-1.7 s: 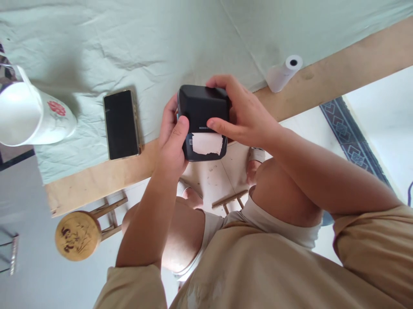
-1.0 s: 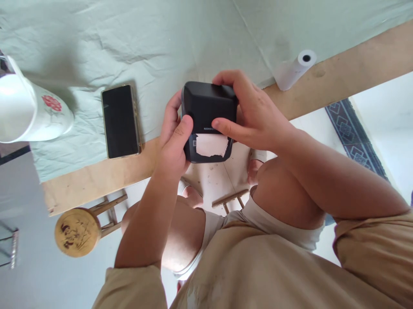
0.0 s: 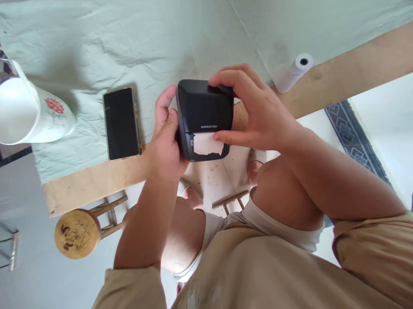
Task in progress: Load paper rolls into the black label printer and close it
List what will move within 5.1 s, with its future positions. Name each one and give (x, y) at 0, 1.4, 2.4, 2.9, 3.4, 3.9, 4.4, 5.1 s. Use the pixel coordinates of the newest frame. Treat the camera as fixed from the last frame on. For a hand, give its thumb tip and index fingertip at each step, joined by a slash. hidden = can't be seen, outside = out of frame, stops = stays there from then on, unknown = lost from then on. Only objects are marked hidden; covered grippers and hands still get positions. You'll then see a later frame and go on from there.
black label printer: (205, 120) (213, 120) (216, 121) (216, 123) (217, 120) (213, 123) (212, 125) (219, 125)
thin white paper roll with wide black core: (208, 143) hidden (259, 95) stops
thicker white paper roll with narrow core: (294, 72) (294, 72) (294, 72) (295, 70) (311, 61) (217, 111) (213, 129) (221, 139)
left hand: (174, 105)/(176, 90) (193, 115)/(191, 95) (196, 111)/(193, 94) (196, 111)/(193, 94) (197, 112)/(195, 94) (202, 124)/(192, 97) (211, 136)/(190, 97) (218, 153)/(197, 94)

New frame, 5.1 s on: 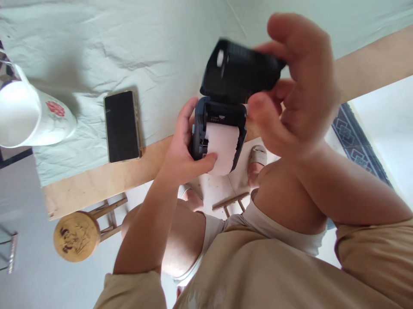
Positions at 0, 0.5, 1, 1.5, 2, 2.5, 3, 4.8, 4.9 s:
black label printer: (219, 129) (214, 126) (215, 128) (213, 131) (206, 127) (199, 128) (211, 120) (210, 124) (210, 124)
thicker white paper roll with narrow core: (221, 142) (217, 153) (216, 155) (213, 157) (207, 154) (199, 157) (209, 138) (317, 50) (309, 55)
left hand: (219, 157)/(198, 97) (214, 149)/(193, 94) (207, 146)/(192, 96) (194, 125)/(197, 99) (174, 106)/(196, 104) (168, 112)/(190, 113) (181, 108)/(201, 108) (183, 110)/(203, 110) (185, 110)/(204, 111)
right hand: (254, 97)/(259, 32) (222, 131)/(221, 124) (222, 130)/(214, 107) (218, 133)/(208, 100) (216, 134)/(207, 95) (210, 146)/(201, 92) (225, 119)/(230, 84) (287, 72)/(305, 57) unknown

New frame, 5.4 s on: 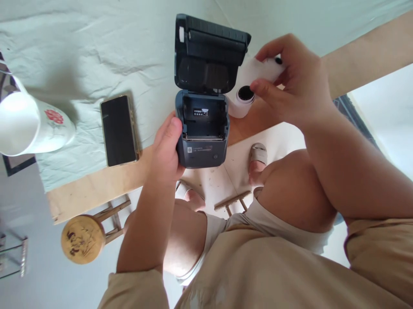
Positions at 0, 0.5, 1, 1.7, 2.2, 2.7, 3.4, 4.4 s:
thicker white paper roll with narrow core: (271, 69) (275, 65) (279, 71) stops
left hand: (173, 112)/(195, 113) (169, 114)/(192, 113) (168, 114)/(193, 113) (168, 113)/(191, 114) (167, 114)/(191, 111) (169, 113)/(192, 113) (182, 121)/(192, 114) (178, 122)/(184, 109)
right hand: (251, 90)/(252, 66) (259, 77)/(251, 64) (256, 105)/(240, 84) (243, 115)/(228, 92) (236, 115)/(236, 85) (236, 115)/(239, 64) unknown

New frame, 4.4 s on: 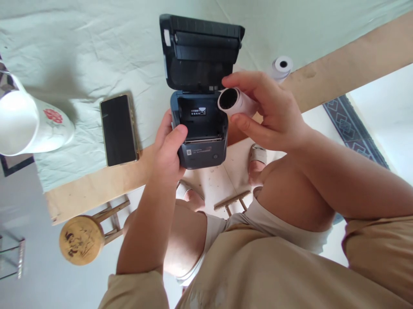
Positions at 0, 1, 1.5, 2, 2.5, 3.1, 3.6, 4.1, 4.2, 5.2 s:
thin white paper roll with wide black core: (236, 103) (228, 106) (224, 108) (205, 108) (201, 116) (201, 132) (203, 134) (207, 155) (207, 154) (203, 154)
left hand: (178, 121)/(185, 108) (178, 117)/(188, 110) (179, 117)/(188, 111) (182, 119)/(188, 112) (183, 119)/(188, 112) (202, 135)/(189, 112) (205, 142)/(184, 101) (195, 134)/(187, 107) (195, 134)/(186, 108) (158, 111)/(183, 102)

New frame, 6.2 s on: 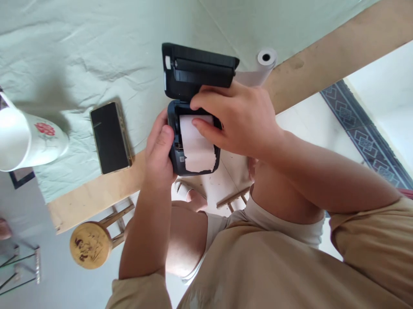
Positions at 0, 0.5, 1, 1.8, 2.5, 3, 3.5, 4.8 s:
black label printer: (194, 131) (195, 133) (191, 130) (184, 125) (185, 125) (185, 126) (185, 127) hidden
thin white paper roll with wide black core: (197, 136) (197, 135) (213, 123) (221, 100) stops
thicker white paper roll with narrow core: (263, 65) (263, 65) (263, 65) (263, 65) (255, 70) (279, 30) (266, 34) (171, 117)
right hand: (192, 118)/(192, 109) (202, 133)/(194, 125) (216, 108)/(203, 108) (221, 112)/(213, 91) (248, 84)/(241, 62) (274, 48)/(289, 4) (265, 57)/outside (188, 111)/(140, 103)

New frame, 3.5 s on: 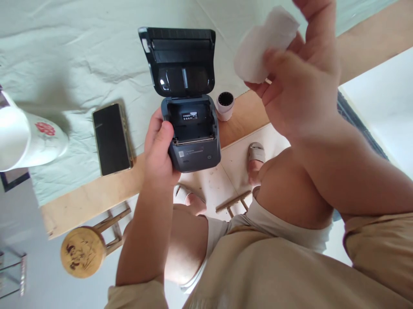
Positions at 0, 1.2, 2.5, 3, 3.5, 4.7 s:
black label printer: (191, 128) hidden (189, 134) (190, 134) (190, 131) (188, 136)
thicker white paper roll with narrow core: (272, 41) (180, 117) (189, 131) (191, 136) (196, 138) (199, 156)
right hand: (271, 63)/outside (196, 111)/(148, 102) (197, 121)/(191, 131) (190, 161)/(196, 149) (204, 108)/(187, 70) (192, 134)/(181, 111)

